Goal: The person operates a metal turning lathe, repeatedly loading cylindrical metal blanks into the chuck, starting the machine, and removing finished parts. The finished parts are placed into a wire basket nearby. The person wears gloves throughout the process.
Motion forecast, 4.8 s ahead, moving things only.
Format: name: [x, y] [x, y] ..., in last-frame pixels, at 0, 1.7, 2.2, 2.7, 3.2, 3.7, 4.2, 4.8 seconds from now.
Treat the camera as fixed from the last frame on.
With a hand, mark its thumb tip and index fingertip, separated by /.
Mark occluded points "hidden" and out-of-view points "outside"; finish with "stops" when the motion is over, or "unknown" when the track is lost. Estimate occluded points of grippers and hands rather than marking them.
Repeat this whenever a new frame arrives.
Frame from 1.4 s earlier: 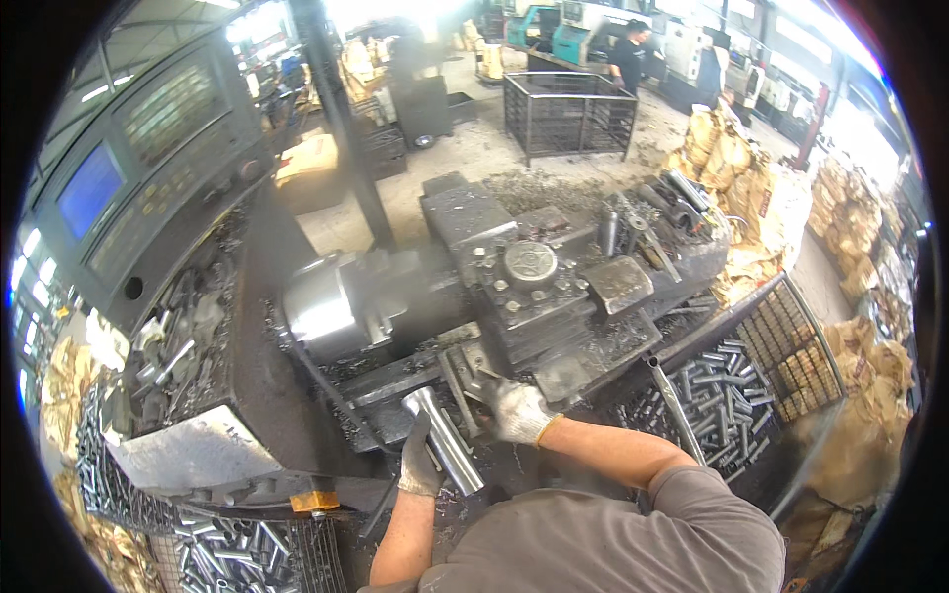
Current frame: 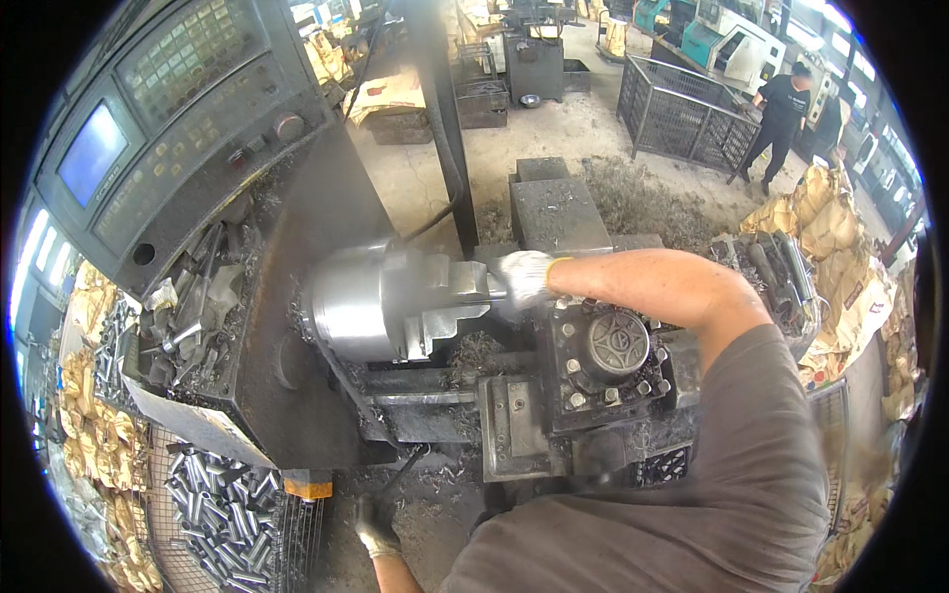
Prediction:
black lever rod: [394, 479] [391, 498] hidden hidden hidden hidden hidden hidden
left hand: [362, 497]/[367, 491] [286, 189]/[239, 157] outside outside outside outside outside outside
right hand: [519, 316]/[520, 292] [560, 489]/[556, 467] [466, 553]/[455, 539] outside outside unknown

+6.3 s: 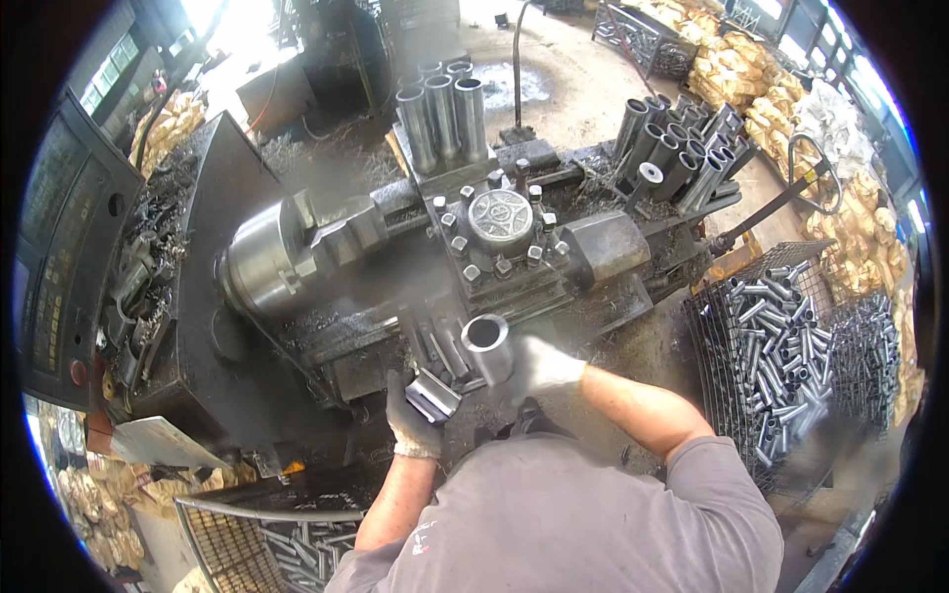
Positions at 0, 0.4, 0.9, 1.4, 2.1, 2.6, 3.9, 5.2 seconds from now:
shiny steel tube: [488, 348] [546, 326] [542, 324] [542, 324] [542, 324] [542, 324] [542, 324] [547, 331]
shiny steel tube: [470, 119] [470, 119] [482, 120] [386, 367] [434, 343] [418, 191] [406, 205] [398, 213]
curved metal half sleeve: [432, 396] [417, 410] [413, 390] [352, 361] hidden hidden hidden hidden
left hand: [388, 372]/[423, 357] [368, 386]/[417, 365] [397, 387]/[397, 356] [384, 348]/[369, 329] [368, 348]/[361, 311] [311, 272]/[269, 215] [286, 483]/[298, 478] [481, 487]/[478, 485]
right hand: [497, 395]/[496, 373] [579, 337]/[569, 309] [469, 108]/[479, 96] [421, 365]/[413, 321] [426, 395]/[421, 352] [449, 174]/[434, 157] [414, 217]/[408, 178] [577, 335]/[564, 296]

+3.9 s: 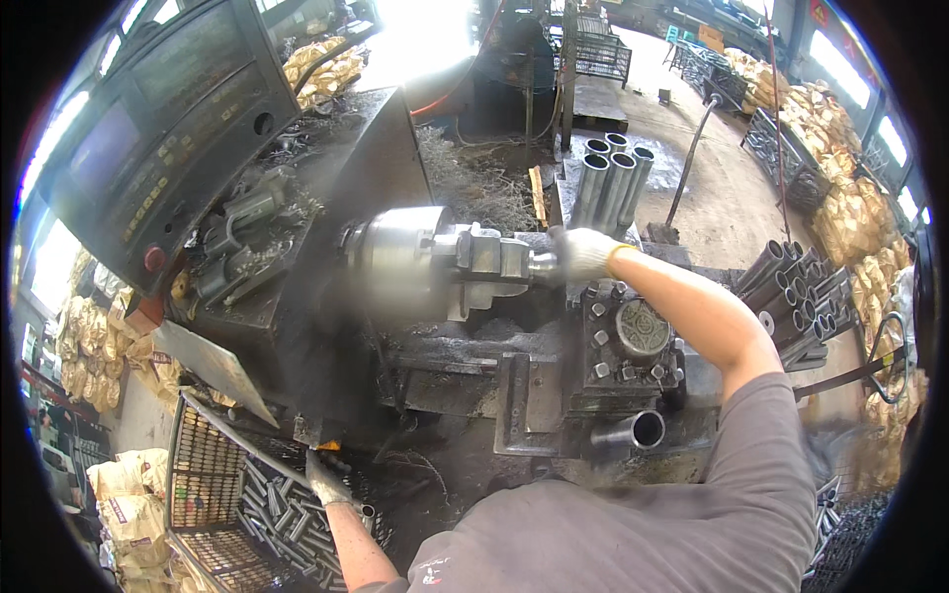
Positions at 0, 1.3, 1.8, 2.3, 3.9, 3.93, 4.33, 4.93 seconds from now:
shiny steel tube: [629, 434] [629, 439] [508, 538] outside hidden hidden hidden hidden
left hand: [307, 450]/[321, 452] [487, 536]/[483, 533] outside outside outside outside outside unknown
right hand: [552, 281]/[557, 240] [644, 446]/[650, 407] [515, 528]/[513, 519] outside unknown

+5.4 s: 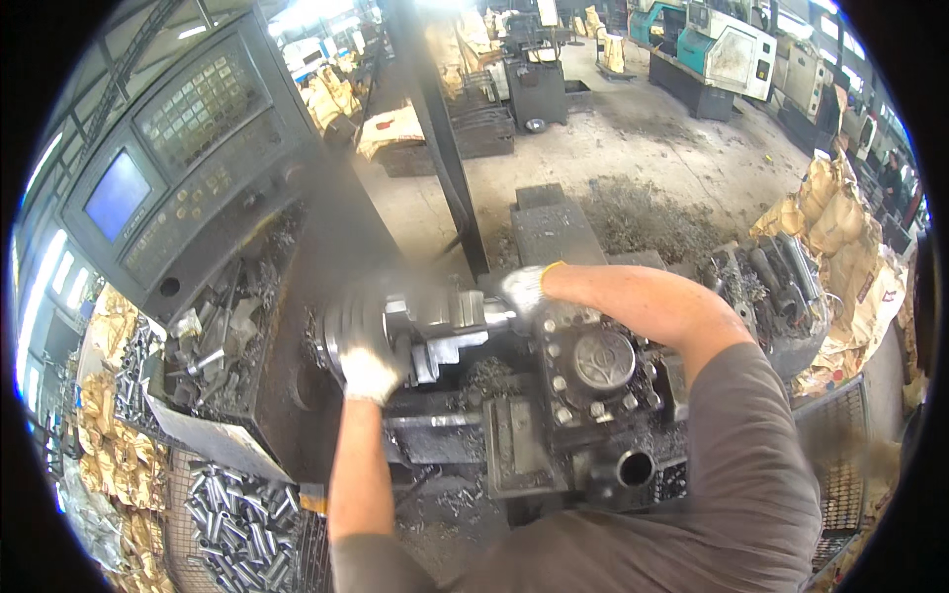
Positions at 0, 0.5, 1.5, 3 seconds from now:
shiny steel tube: [497, 310] [576, 256] [566, 521] hidden
shiny steel tube: [626, 471] [626, 471] [626, 471] [442, 481]
curved metal half sleeve: hidden hidden [484, 498] [430, 474]
left hand: [394, 333]/[370, 282] [387, 336]/[365, 292] [479, 471]/[498, 464] [408, 443]/[443, 439]
right hand: [517, 333]/[519, 314] [583, 292]/[588, 266] [575, 542]/[583, 524] [531, 475]/[534, 455]

